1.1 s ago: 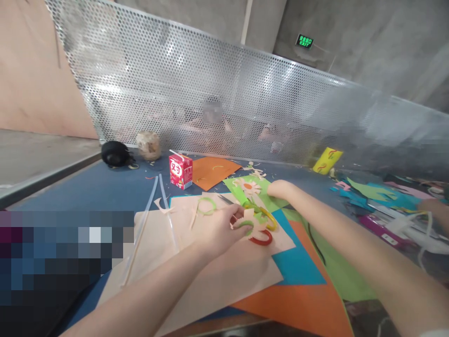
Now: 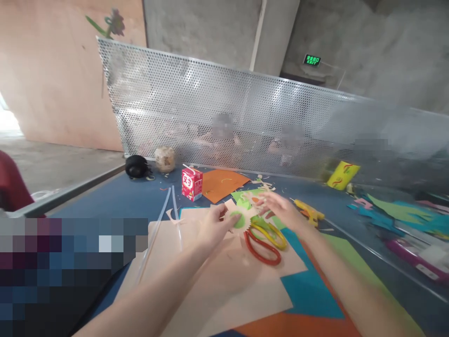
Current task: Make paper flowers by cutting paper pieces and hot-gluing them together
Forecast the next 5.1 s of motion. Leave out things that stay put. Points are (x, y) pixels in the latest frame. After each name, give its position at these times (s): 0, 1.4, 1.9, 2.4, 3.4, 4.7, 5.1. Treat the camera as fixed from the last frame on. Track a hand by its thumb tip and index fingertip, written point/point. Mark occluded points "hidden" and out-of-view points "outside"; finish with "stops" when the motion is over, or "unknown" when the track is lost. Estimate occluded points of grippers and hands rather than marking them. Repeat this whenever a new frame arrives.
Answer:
paper flower with green center: (237, 220) (247, 227) (245, 227) (244, 224) (241, 219) (255, 223) (258, 230)
right hand: (264, 199)/(257, 196) (257, 226)/(271, 231) (257, 227)/(269, 236) (264, 216)/(257, 216) (270, 208)/(267, 211) (260, 220)/(261, 228) (266, 226)/(265, 229)

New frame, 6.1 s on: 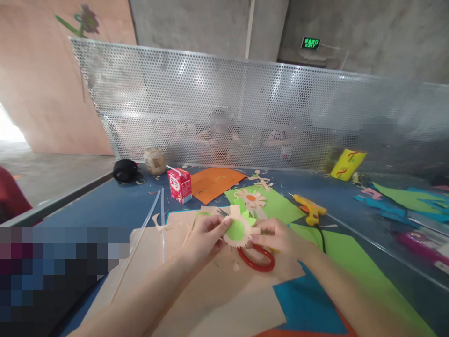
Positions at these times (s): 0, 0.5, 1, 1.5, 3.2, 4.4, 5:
paper flower with green center: (237, 230) (236, 232) (236, 227) (225, 219) (216, 203) stops
left hand: (237, 215)/(229, 233) (235, 218)/(228, 236) (244, 224)/(234, 234) (232, 217)/(222, 229) (219, 206)/(213, 213) stops
right hand: (248, 236)/(250, 247) (249, 238)/(247, 242) (248, 234)/(249, 240) (251, 230)/(252, 240) (253, 207)/(256, 197) (250, 199)/(253, 199) (249, 205)/(253, 200)

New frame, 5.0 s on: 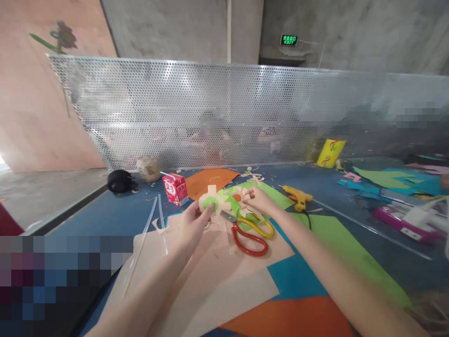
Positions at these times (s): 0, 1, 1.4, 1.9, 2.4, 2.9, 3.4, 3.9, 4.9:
paper flower with orange center: (238, 197) (250, 182) (245, 181) (241, 186) (243, 186) (242, 188) (242, 189) (243, 184) (239, 178)
left hand: (214, 204)/(210, 212) (212, 204)/(208, 211) (211, 204)/(207, 202) (208, 204)/(205, 205) (205, 207)/(200, 208) (207, 208)/(203, 209) (205, 208)/(201, 208) stops
right hand: (243, 200)/(246, 196) (256, 190)/(256, 186) (252, 193)/(251, 183) (251, 197)/(249, 187) (252, 197)/(250, 188) (251, 198)/(250, 190) (254, 198)/(251, 192) (255, 194)/(253, 187) (254, 196)/(254, 181)

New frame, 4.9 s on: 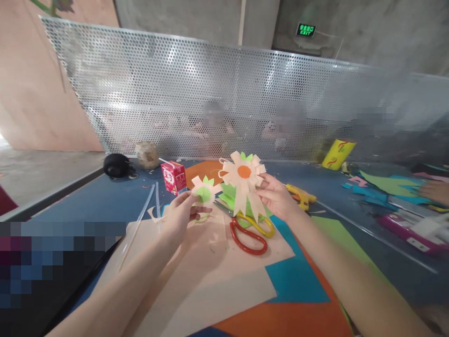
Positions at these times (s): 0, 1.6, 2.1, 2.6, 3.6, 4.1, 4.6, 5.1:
paper flower with green center: (204, 193) (187, 181) (196, 209) (193, 211) (187, 215) stops
paper flower with orange center: (243, 171) (243, 187) stops
beige paper scrap with curved edges: hidden (216, 220) (216, 220) (221, 226) (241, 213) (212, 193) (198, 182) (199, 182)
left hand: (202, 197)/(198, 198) (184, 186)/(183, 183) (194, 209)/(190, 208) unknown
right hand: (257, 192)/(258, 176) (225, 240)/(220, 246) (227, 236)/(225, 246) (237, 213)/(230, 217) (252, 187)/(256, 187) (244, 200)/(256, 180) (243, 228)/(252, 226) unknown

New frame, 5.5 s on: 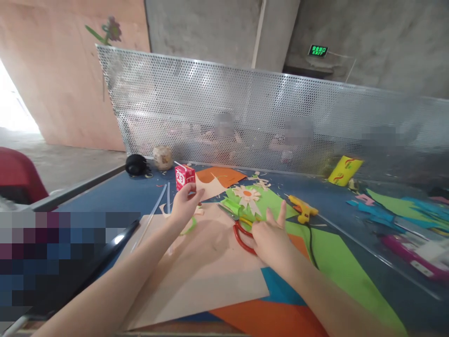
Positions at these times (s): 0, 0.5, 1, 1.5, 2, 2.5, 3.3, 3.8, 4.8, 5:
scissors with red and yellow handles: (243, 226) (247, 209) (272, 198) (241, 216) stops
beige paper scrap with curved edges: (209, 188) (207, 182) (202, 179) (201, 176) (206, 181) (209, 184) (208, 185) (209, 185) (210, 187) (213, 189)
left hand: (205, 190)/(203, 191) (200, 184)/(197, 184) (196, 183)/(189, 185) (195, 181)/(189, 183) (199, 185)/(193, 186) (204, 187)/(198, 188) (203, 187)/(197, 188) (204, 187)/(197, 189) (207, 189)/(201, 196) (208, 191)/(201, 198)
right hand: (256, 233)/(257, 243) (272, 208)/(258, 207) (260, 200)/(260, 197) (233, 227)/(243, 228) (232, 222)/(242, 226) (233, 219)/(242, 225) stops

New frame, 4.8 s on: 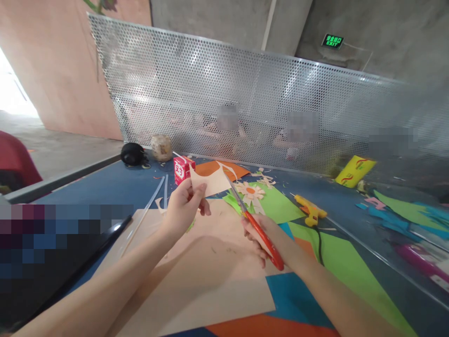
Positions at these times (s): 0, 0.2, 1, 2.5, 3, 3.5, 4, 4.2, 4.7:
scissors with red and yellow handles: (248, 214) (248, 215) (247, 214) (255, 207) (249, 211) (256, 207) (247, 221) stops
beige paper scrap with curved edges: (212, 183) (215, 185) (218, 188) (218, 194) (229, 215) (215, 181) (202, 173) (207, 176) (209, 177)
left hand: (208, 185)/(201, 193) (210, 187)/(201, 194) (213, 191)/(204, 197) (216, 196)/(212, 199) (227, 209)/(223, 212) (220, 196)/(217, 205) (209, 186)/(208, 193) (215, 191)/(211, 197) (217, 192)/(213, 200)
right hand: (236, 218)/(246, 230) (238, 218)/(247, 230) (234, 217)/(244, 228) (241, 207)/(247, 215) (238, 221)/(244, 216) (243, 211)/(251, 213) (237, 230)/(244, 231) (236, 227)/(244, 232) (236, 224)/(245, 234)

